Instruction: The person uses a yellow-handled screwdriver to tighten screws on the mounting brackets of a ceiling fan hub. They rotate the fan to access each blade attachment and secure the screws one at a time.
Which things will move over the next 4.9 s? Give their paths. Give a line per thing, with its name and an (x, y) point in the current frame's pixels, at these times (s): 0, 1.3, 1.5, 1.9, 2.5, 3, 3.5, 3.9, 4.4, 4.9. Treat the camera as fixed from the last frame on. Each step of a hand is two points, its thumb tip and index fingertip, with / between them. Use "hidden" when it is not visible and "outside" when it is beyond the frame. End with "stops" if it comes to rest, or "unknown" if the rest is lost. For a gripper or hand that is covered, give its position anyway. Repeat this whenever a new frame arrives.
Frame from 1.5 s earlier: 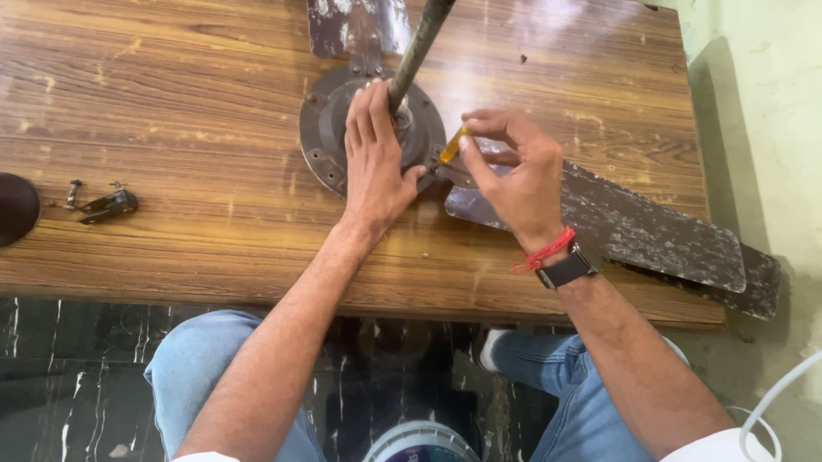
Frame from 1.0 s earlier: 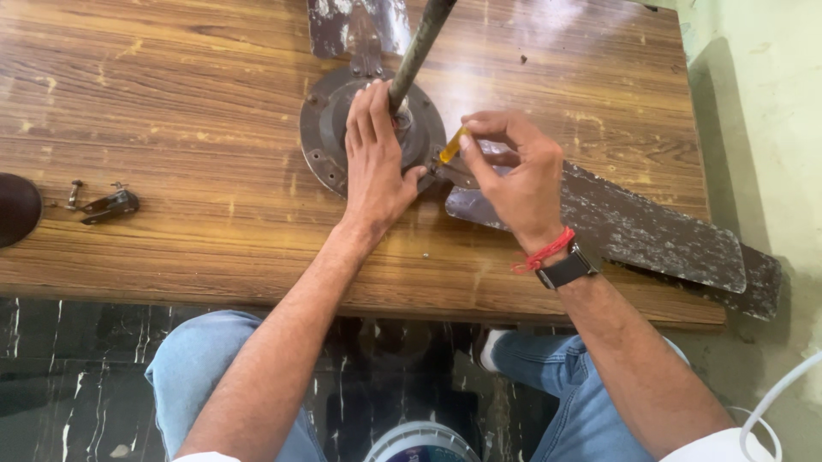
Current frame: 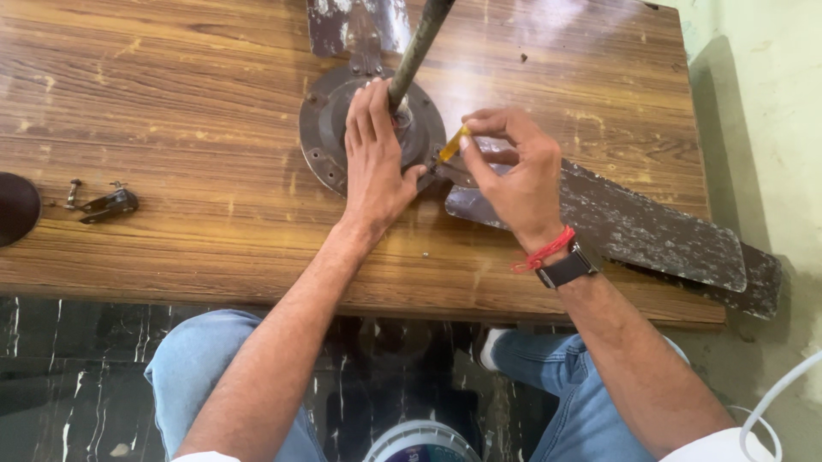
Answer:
yellow-handled screwdriver: (452, 145) (451, 149) (450, 151) (454, 154) (465, 228) (461, 241) (464, 240) (467, 244) (467, 248) (461, 252)
left hand: (427, 166)/(385, 83) (425, 166)/(389, 82) (421, 164)/(389, 81) (431, 153)/(389, 79) (399, 92)/(394, 75) (398, 104)/(390, 87) (402, 107)/(388, 83) (406, 114)/(384, 83) (382, 118)/(361, 94) (380, 120)/(370, 93)
right hand: (465, 139)/(468, 128) (458, 141)/(467, 130) (457, 139)/(466, 130) (462, 144)/(475, 135) (482, 219)/(494, 205) (470, 229)/(480, 217) (470, 229)/(476, 214) (473, 231)/(480, 214) (474, 231)/(480, 217) (467, 238)/(474, 224)

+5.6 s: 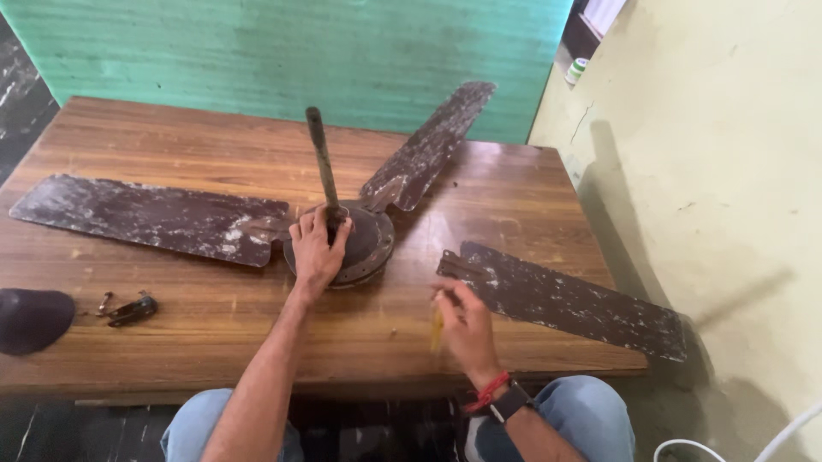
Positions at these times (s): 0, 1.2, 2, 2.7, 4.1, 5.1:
yellow-handled screwdriver: (437, 326) hidden hidden (412, 305) hidden hidden
left hand: (348, 224)/(333, 208) (291, 225)/(259, 234) (243, 251)/(243, 256) (240, 246)/(247, 254) (261, 273)/(261, 273) (290, 299)/(280, 299)
right hand: (441, 296)/(431, 285) (443, 275)/(452, 260) (398, 309)/(396, 289) (387, 315)/(391, 275) (390, 319)/(389, 296) (438, 274)/(450, 241)

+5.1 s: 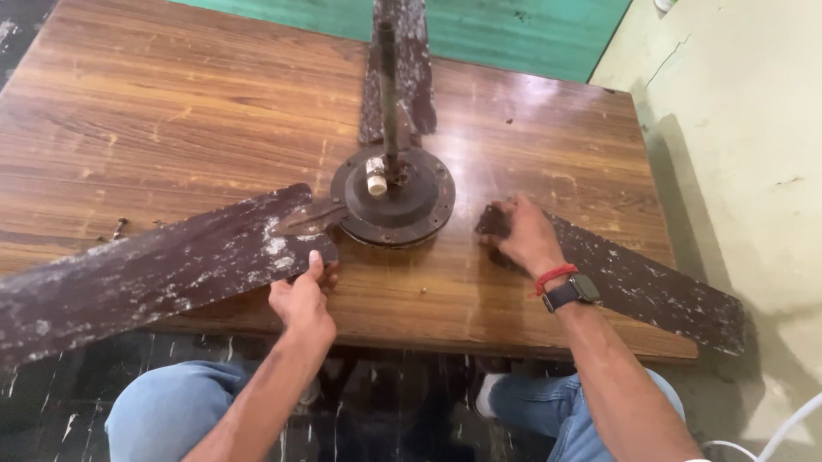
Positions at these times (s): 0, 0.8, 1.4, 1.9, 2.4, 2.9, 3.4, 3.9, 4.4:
brown ceiling fan with downrod: (392, 195) (392, 194) (392, 200) (398, 200) (395, 195) (394, 186) (392, 174) stops
worn brown fan blade: (619, 280) (584, 259) (579, 262) (576, 271) (568, 259) (569, 256) (562, 248) (565, 253) (566, 256)
left hand: (318, 254)/(306, 253) (397, 259)/(408, 273) (419, 233)/(429, 238) (431, 242)/(438, 256) (430, 241)/(444, 265) (435, 238)/(435, 269) (419, 233)/(432, 214) (417, 252)/(440, 223) (416, 263)/(434, 225)
right hand: (483, 240)/(501, 203) (452, 225)/(462, 192) (445, 234)/(458, 206) (450, 237)/(462, 210) (446, 232)/(458, 202) (447, 234)/(459, 207) (444, 226)/(457, 198) stops

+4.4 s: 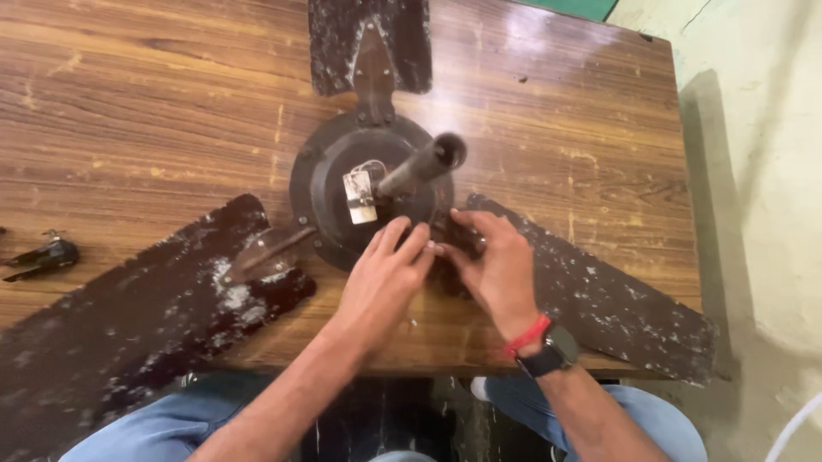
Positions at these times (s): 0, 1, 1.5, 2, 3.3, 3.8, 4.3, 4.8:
brown ceiling fan with downrod: (371, 190) (359, 178) stops
worn brown fan blade: (586, 291) (570, 288) (579, 290) (579, 291) (575, 287) (573, 276) (571, 285) (572, 285)
left hand: (401, 290)/(425, 244) (378, 264)/(408, 221) (402, 241)/(324, 165) (404, 243)/(360, 152) (412, 229)/(361, 156) stops
right hand: (441, 244)/(457, 212) (422, 244)/(441, 209) (425, 239)/(445, 209) (424, 237)/(446, 203) stops

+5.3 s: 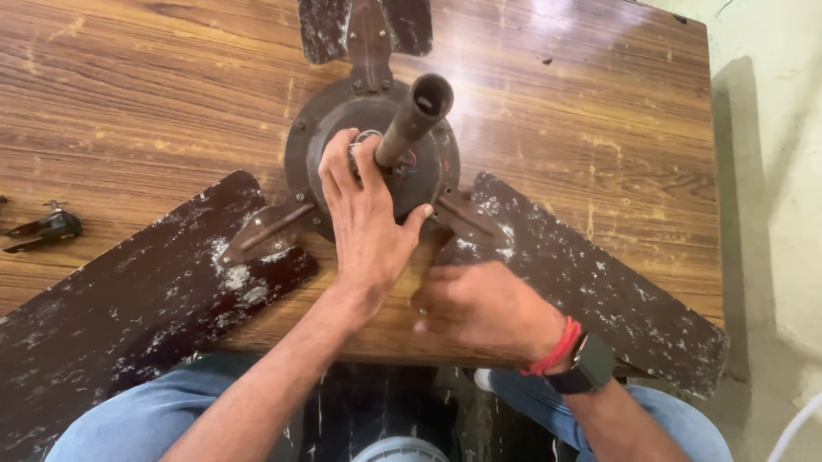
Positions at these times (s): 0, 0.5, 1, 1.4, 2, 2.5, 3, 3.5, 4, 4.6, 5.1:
yellow-handled screwdriver: hidden hidden hidden hidden hidden hidden hidden hidden hidden (537, 184) (512, 184)
right hand: (423, 329)/(424, 308) (428, 312)/(418, 302) (465, 209)/(466, 184) (457, 206)/(455, 189) (456, 202)/(456, 188) (458, 201)/(456, 186) (451, 200)/(451, 186) (453, 198)/(455, 188) (448, 202)/(458, 179) (532, 173)/(543, 134) (519, 178)/(528, 142)

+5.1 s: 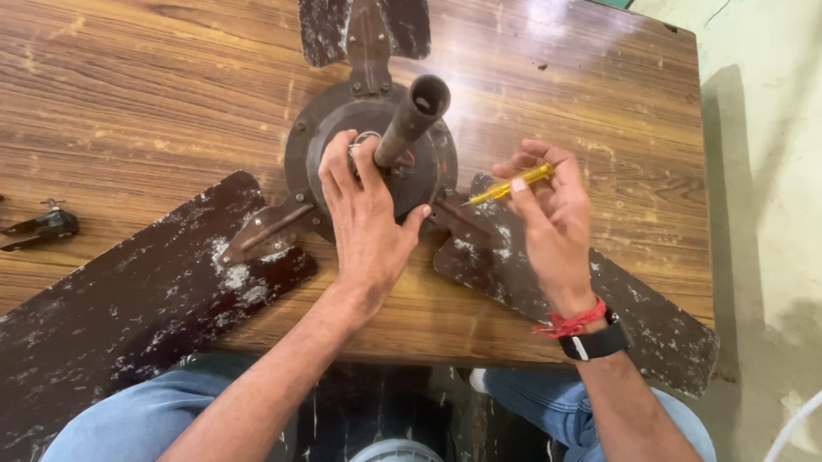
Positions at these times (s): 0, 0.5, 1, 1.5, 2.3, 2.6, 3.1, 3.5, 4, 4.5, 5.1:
yellow-handled screwdriver: (509, 186) (490, 190) (480, 193) (473, 190) stops
right hand: (515, 180)/(524, 144) (492, 193)/(497, 169) (480, 198)/(478, 176) (478, 201)/(476, 164) (475, 199)/(486, 181) (480, 199)/(488, 181) (480, 202)/(489, 195) (483, 205)/(493, 199) (478, 204)/(486, 198) (478, 201)/(490, 194) (481, 203)/(495, 198)

